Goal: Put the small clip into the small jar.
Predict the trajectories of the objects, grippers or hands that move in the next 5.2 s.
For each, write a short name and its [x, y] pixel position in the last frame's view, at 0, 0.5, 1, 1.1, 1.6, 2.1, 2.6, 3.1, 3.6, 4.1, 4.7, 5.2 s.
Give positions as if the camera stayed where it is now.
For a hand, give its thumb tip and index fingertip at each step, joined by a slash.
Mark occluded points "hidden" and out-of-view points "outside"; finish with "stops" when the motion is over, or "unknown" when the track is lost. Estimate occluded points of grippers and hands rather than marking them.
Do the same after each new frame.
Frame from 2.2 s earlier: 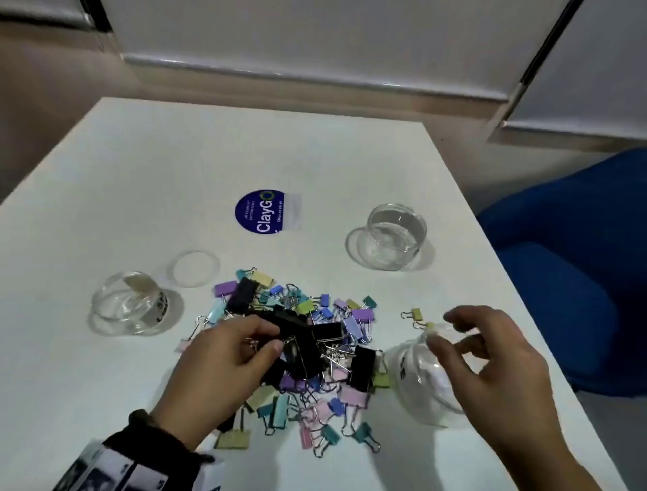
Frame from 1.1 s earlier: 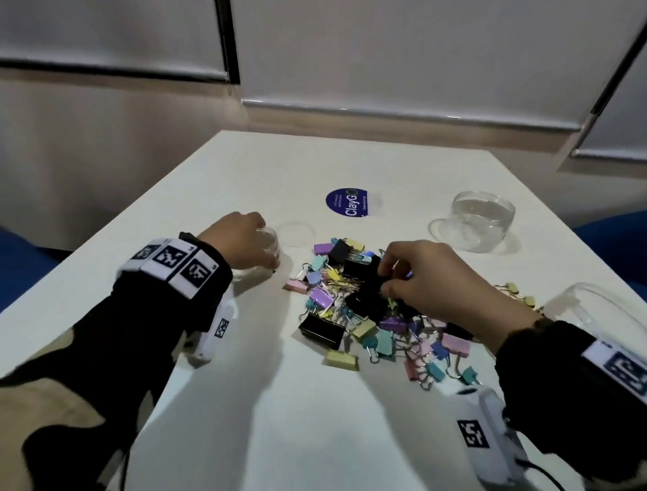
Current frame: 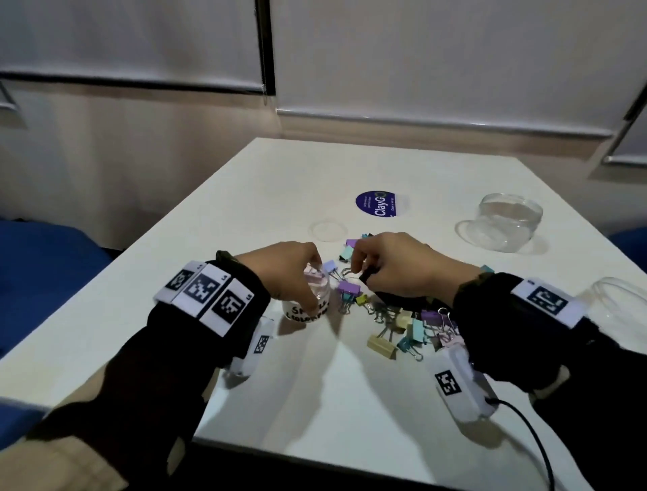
small clear labeled jar: [308, 298] [316, 286] [315, 287] [312, 285] [317, 283] [320, 280] [322, 278] [324, 279] [322, 281] [325, 284] stops
small teal binder clip: [348, 298] [348, 298] [348, 298] [348, 298] [348, 298] [354, 295] [347, 220] hidden hidden hidden hidden hidden
small yellow binder clip: [362, 300] [362, 300] [362, 300] [362, 300] [362, 300] [362, 300] [362, 300] [337, 285] [314, 271] [316, 272] [321, 269] [318, 266]
small light blue binder clip: hidden hidden [381, 309] [381, 309] [381, 309] [381, 309] [381, 309] [381, 309] [381, 309] [358, 291] [332, 271] [318, 278]
left hand: [316, 311]/[320, 266] [310, 298]/[330, 256] [321, 297]/[334, 257] [320, 298]/[331, 257] [310, 298]/[330, 252] [309, 297]/[329, 252] [314, 296]/[328, 249] [314, 299]/[328, 253] [314, 297]/[327, 252] [316, 303]/[329, 257] [316, 305]/[329, 260] [323, 302]/[332, 258]
right hand: [372, 277]/[355, 273] [356, 291]/[334, 283] [353, 287]/[344, 276] [350, 313]/[342, 299] [351, 297]/[340, 296] [367, 306]/[353, 308] [354, 219]/[343, 215] [364, 298]/[359, 293] [349, 245]/[343, 238] [394, 290]/[376, 301] [353, 237]/[340, 231] [378, 244]/[372, 242]

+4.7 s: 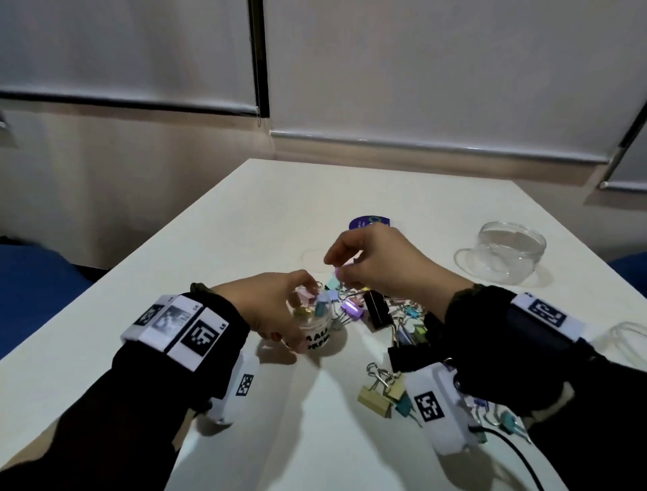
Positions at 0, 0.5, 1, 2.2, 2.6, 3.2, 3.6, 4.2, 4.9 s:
small clear labeled jar: [313, 328] [317, 324] [321, 322] [322, 322] [324, 323] [348, 359] [354, 366] [367, 363] [371, 374]
small yellow binder clip: [306, 311] [304, 307] [304, 306] [310, 311] [314, 314] [339, 349] [348, 356] [361, 360] hidden
small light blue binder clip: [320, 309] [305, 316] [307, 316] [309, 316] [318, 328] [333, 349] [340, 353] [351, 355] hidden
small teal binder clip: [508, 421] [508, 421] [508, 421] [508, 421] [508, 421] [508, 421] [502, 417] [496, 412] hidden
left hand: [302, 349]/[318, 296] [310, 345]/[321, 292] [310, 345]/[320, 291] [313, 346]/[323, 294] [316, 348]/[325, 295] [339, 389]/[351, 321] [346, 393]/[356, 324] [362, 398]/[366, 325] [353, 382]/[362, 348]
right hand: [343, 272]/[330, 266] [372, 278]/[365, 276] [364, 296]/[353, 303] [372, 381]/[370, 356] [415, 406]/[408, 400] [456, 369]/[435, 394] [449, 426]/[441, 414] [494, 471]/[480, 426] [372, 337]/[360, 326]

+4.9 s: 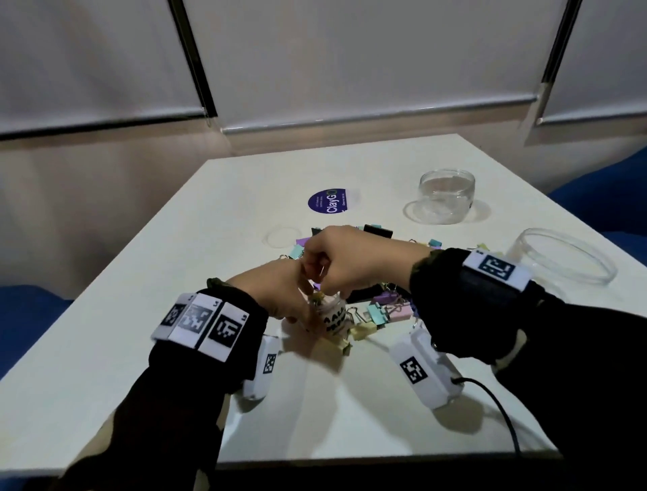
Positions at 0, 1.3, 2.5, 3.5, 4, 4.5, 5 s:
small clear labeled jar: [332, 316] [335, 306] [336, 305] [336, 305] [337, 303] [340, 310] [338, 300]
small dark blue binder clip: hidden [426, 315] [426, 315] [426, 315] [413, 309] hidden hidden
left hand: [317, 325]/[321, 297] [344, 326]/[343, 279] [342, 326]/[341, 279] [342, 325]/[340, 278] [342, 326]/[341, 275] [339, 325]/[329, 276] [341, 322]/[331, 275]
right hand: [324, 284]/[313, 277] [451, 295]/[445, 307] [413, 331]/[415, 304] [424, 283]/[403, 296] [420, 296]/[395, 297] [359, 274]/[366, 264] [358, 281]/[356, 273]

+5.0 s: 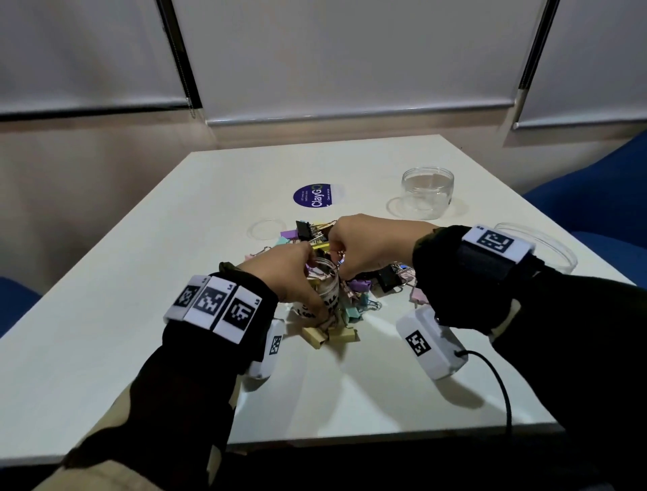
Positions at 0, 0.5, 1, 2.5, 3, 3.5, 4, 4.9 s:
small clear labeled jar: [320, 290] [323, 297] [310, 284] [309, 283] [307, 285] [309, 285] [309, 285] [323, 295]
left hand: [323, 310]/[315, 265] [321, 307]/[320, 269] [316, 306]/[302, 261] [309, 308]/[311, 261] [306, 310]/[306, 261] [308, 310]/[309, 264] [308, 313]/[303, 264] [325, 314]/[314, 266]
right hand: [341, 271]/[339, 263] [325, 262]/[321, 259] [372, 295]/[378, 289] [369, 278]/[360, 284] [352, 271]/[351, 273] [334, 285]/[349, 277] [336, 275]/[345, 268] [322, 260]/[324, 262]

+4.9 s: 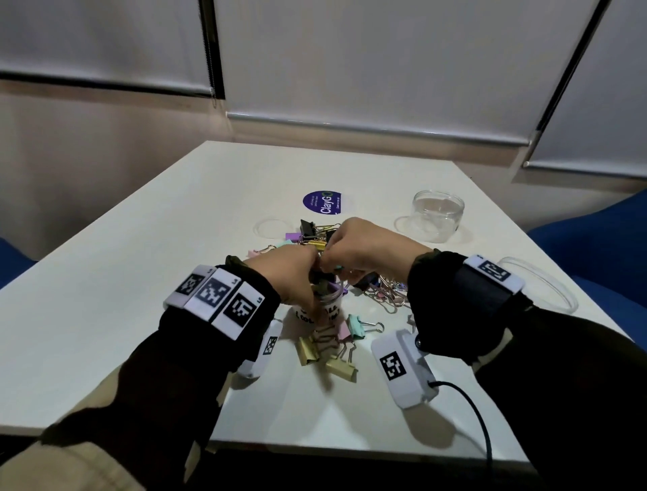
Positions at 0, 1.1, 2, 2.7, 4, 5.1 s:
right hand: [328, 267]/[330, 270] [384, 281]/[386, 278] [381, 285]/[391, 283] [412, 250]/[401, 260] [414, 273]/[391, 265] [392, 273]/[376, 267]

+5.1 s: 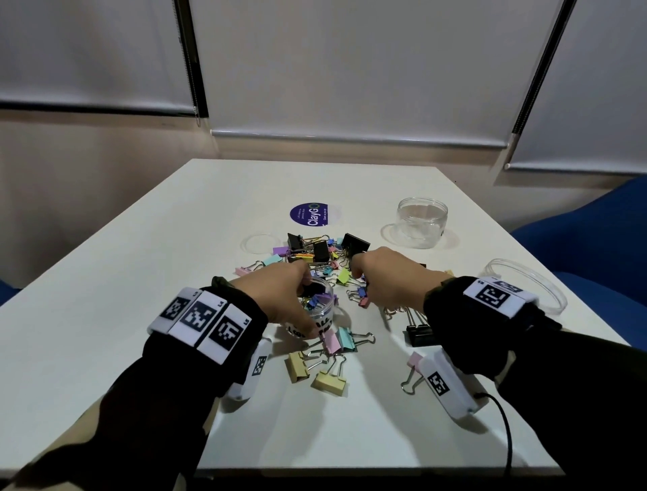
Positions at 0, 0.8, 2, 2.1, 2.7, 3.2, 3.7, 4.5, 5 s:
small clear labeled jar: [315, 310] [315, 309] [316, 310] [317, 310] [316, 311] [317, 310] [318, 314] [338, 298] [375, 312]
small pinkish red binder clip: [364, 302] [364, 302] [349, 313] [349, 314] [348, 321] [334, 302] [317, 278] [346, 289] [390, 301]
left hand: [318, 332]/[310, 287] [317, 334]/[311, 287] [317, 334]/[311, 286] [316, 334]/[310, 286] [318, 334]/[310, 286] [318, 334]/[311, 285] [313, 330]/[310, 286] [348, 319]/[335, 269] [386, 334]/[377, 279]
right hand: [379, 282]/[364, 277] [377, 312]/[348, 283] [351, 323]/[346, 316] [356, 323]/[354, 318] [360, 330]/[351, 326] [363, 311]/[354, 319] [325, 293]/[321, 271] [423, 281]/[404, 290] [418, 288]/[406, 297]

